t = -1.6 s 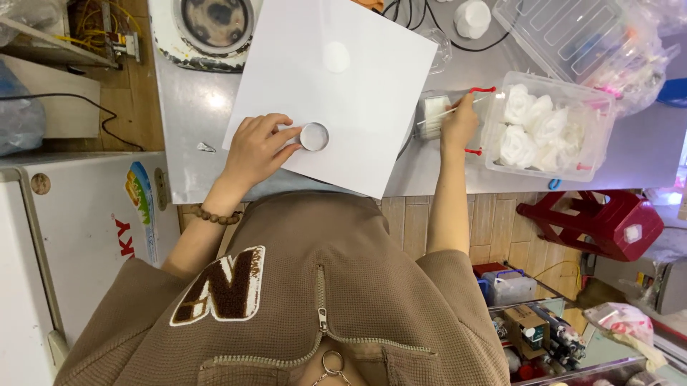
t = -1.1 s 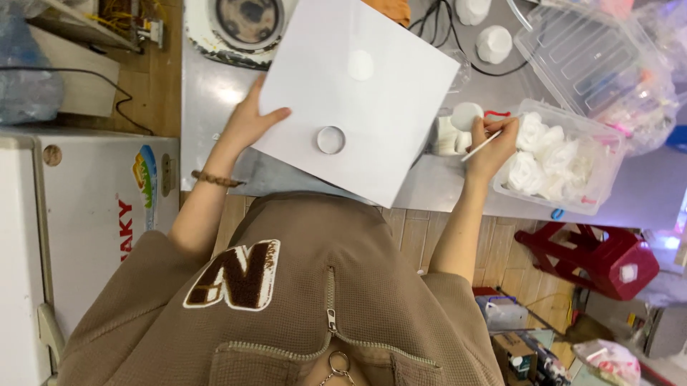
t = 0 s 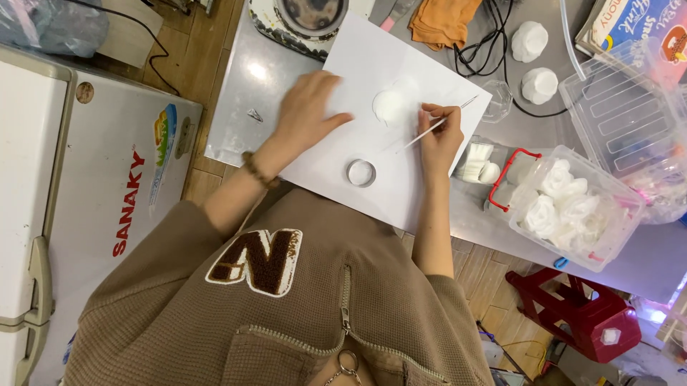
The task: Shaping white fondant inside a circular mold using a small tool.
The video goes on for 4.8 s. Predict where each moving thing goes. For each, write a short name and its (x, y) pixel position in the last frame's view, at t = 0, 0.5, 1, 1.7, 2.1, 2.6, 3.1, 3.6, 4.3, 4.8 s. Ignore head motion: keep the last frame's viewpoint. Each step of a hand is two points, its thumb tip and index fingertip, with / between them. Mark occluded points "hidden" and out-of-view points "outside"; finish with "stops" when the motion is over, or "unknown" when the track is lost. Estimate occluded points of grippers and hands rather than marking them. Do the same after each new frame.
round metal ring mold: (361, 173) (366, 172) (379, 123) (383, 125) (383, 125) (383, 125) (383, 125) (387, 123) (376, 142) (375, 129)
thin white brush tool: (440, 122) (435, 126) (418, 165) (413, 151) (411, 149) (410, 150) (410, 149) (403, 145) (426, 113) (431, 136)
thin white fondant petal: hidden (406, 118) (391, 144) (381, 139) (380, 140) (379, 139) (380, 140) (383, 134) (374, 150) (371, 136)
thin white fondant petal: hidden hidden hidden hidden hidden hidden hidden hidden (405, 109) (418, 141)
left hand: (351, 118)/(338, 79) (374, 174)/(396, 132) (378, 147)/(385, 95) (377, 132)/(357, 122) (378, 136)/(361, 119) (377, 135)/(362, 119) (380, 142)/(374, 137) (378, 140)/(375, 132) (367, 151)/(362, 148) (365, 132)/(359, 134)
right hand: (421, 113)/(433, 117) (406, 128)/(428, 124) (403, 151)/(408, 141) (393, 136)/(410, 143) (391, 135)/(409, 143) (388, 135)/(408, 143) (388, 135)/(405, 143) (386, 139)/(390, 138) (399, 114)/(426, 112) (428, 138)/(439, 135)

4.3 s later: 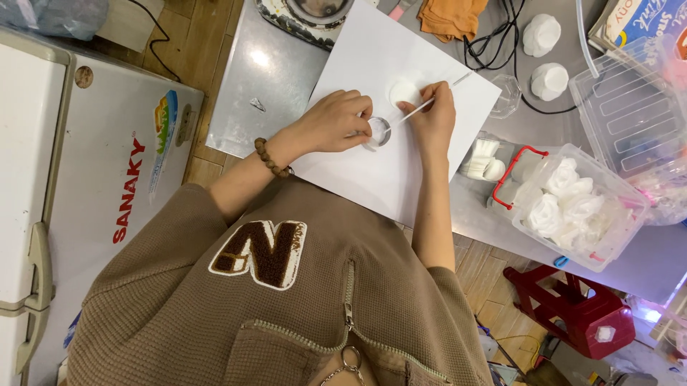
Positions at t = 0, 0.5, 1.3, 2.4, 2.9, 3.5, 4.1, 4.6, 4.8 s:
round metal ring mold: (376, 132) (374, 117) (378, 120) (379, 121) (379, 121) (380, 119) (375, 120) stops
thin white brush tool: (427, 102) (432, 125) (406, 148) (396, 147) (394, 148) (399, 144) (464, 122) (513, 111) (536, 117)
thin white fondant petal: (374, 140) (370, 125) hidden hidden hidden hidden hidden hidden hidden
thin white fondant petal: (406, 96) (419, 131) (377, 133) stops
left hand: (366, 141)/(361, 138) (364, 121)/(357, 122) (368, 121)/(366, 118) (376, 126)/(368, 120) (370, 117)/(371, 116) (376, 139)/(368, 133) (366, 138)/(362, 134) stops
right hand: (399, 102)/(428, 100) (429, 128)/(441, 125) (384, 131)/(403, 139) (377, 139)/(382, 133) (377, 139)/(382, 135) (380, 138)/(383, 133) (492, 120)/(482, 105) (509, 97)/(500, 107) (519, 97)/(522, 107)

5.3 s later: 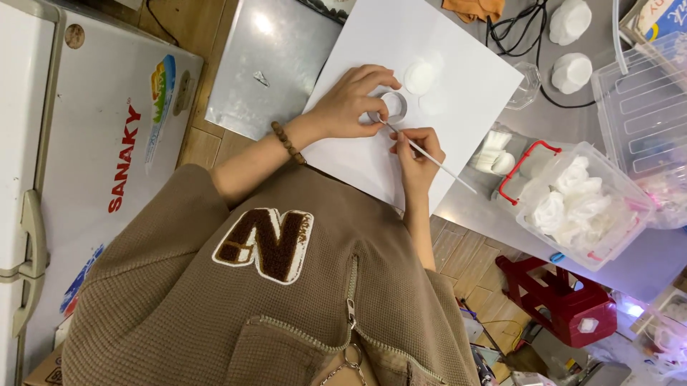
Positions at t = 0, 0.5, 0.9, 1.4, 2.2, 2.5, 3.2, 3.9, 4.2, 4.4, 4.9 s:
thin white brush tool: (428, 157) (428, 153) (429, 151) (456, 132) (448, 119) (450, 130) (418, 117) (419, 114) (417, 116) (417, 116) (435, 119)
thin white fondant petal: (433, 103) (433, 103) (433, 103) (433, 103) (437, 99) (427, 106) (391, 116) (390, 114) stops
left hand: (380, 125)/(375, 119) (381, 124)/(375, 119) (381, 124)/(375, 119) (377, 129)/(374, 122) (384, 107)/(369, 107) (379, 103)/(372, 105) (380, 107)/(370, 106) (380, 109)/(371, 107) (379, 108)/(373, 103) (387, 119)/(379, 109) (391, 125)/(383, 118)
right hand: (401, 133)/(404, 136) (399, 131)/(402, 135) (400, 130)/(402, 135) (460, 100)/(458, 100) (421, 107)/(453, 107) (425, 113)/(452, 114) (394, 112)/(415, 112) (390, 110)/(419, 102) (389, 111)/(417, 104) (390, 110)/(417, 104) (413, 112)/(430, 111)

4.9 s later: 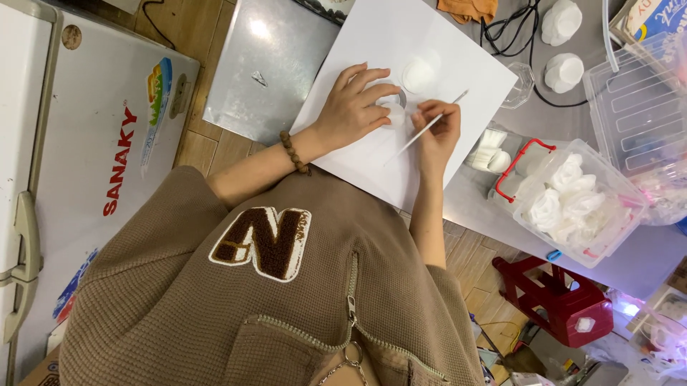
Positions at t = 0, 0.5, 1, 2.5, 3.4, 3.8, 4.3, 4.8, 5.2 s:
thin white brush tool: (434, 121) (409, 131) (443, 149) (544, 128) (500, 146) (427, 151) (426, 151) (434, 149) (413, 130)
right hand: (411, 114)/(428, 113) (401, 120)/(406, 124) (421, 124)/(409, 119) (540, 107)/(533, 112) (490, 126)/(498, 129) (399, 133)/(404, 133) (397, 127)/(402, 131) (412, 127)/(414, 131) (392, 123)/(400, 118)

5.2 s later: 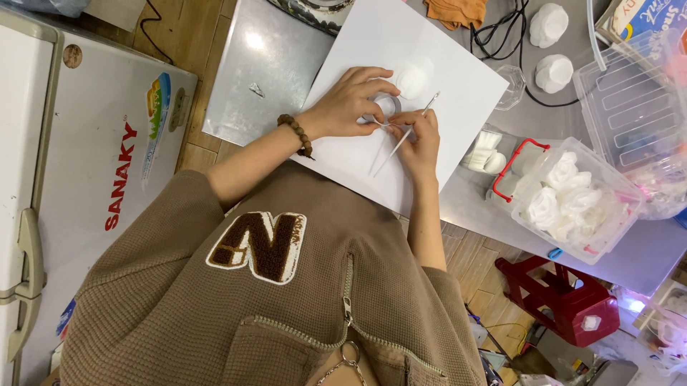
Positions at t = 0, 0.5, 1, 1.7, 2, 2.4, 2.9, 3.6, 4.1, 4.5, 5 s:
round metal ring mold: (386, 108) (385, 110) (383, 116) (383, 113) (385, 112) (372, 112) (369, 111) stops
thin white brush tool: (408, 133) (402, 139) (439, 93) (426, 139) (437, 130) (410, 141) (398, 136) (398, 131) (398, 134) (388, 139) (387, 141)
thin white fondant petal: hidden hidden (411, 81) (402, 123) (417, 121) (382, 134) (369, 130) (366, 126) (371, 122) stops
left hand: (378, 129)/(373, 126) (376, 134)/(370, 126) (368, 112)/(365, 122) (375, 121)/(363, 121) (376, 119)/(362, 122) (361, 122)/(348, 122) (358, 123)/(353, 117) (357, 133)/(355, 120) (364, 133)/(358, 128) (364, 115)/(359, 113) (366, 106)/(364, 99)
right hand: (387, 127)/(394, 122) (385, 131)/(393, 128) (416, 86)/(434, 76) (415, 119)/(416, 119) (422, 120)/(430, 119) (391, 132)/(406, 127) (373, 125)/(398, 128) (370, 124)/(398, 126) (374, 127)/(388, 124) (369, 133)/(374, 127) (368, 133)/(373, 124)

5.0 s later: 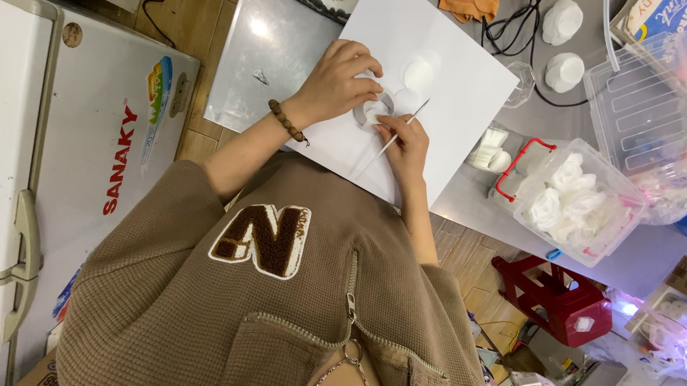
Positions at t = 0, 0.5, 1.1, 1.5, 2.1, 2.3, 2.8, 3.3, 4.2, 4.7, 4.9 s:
thin white brush tool: (394, 137) (393, 138) (392, 135) (403, 130) (520, 127) (561, 123) (548, 130) (406, 156) (405, 157) (407, 155) (431, 163)
left hand: (375, 101)/(374, 93) (376, 96)/(373, 96) (375, 129)/(368, 119) (373, 125)/(367, 120) (370, 127)/(364, 124) (369, 129)/(361, 127) stops
right hand: (375, 128)/(381, 119) (378, 125)/(383, 119) (379, 124)/(380, 121) (386, 123)/(389, 117) (537, 115)/(525, 105) (557, 99)/(546, 106) (536, 104)/(534, 114) (388, 139)/(391, 140) (386, 141)/(390, 139) (385, 141)/(388, 137) (406, 130)/(408, 128)

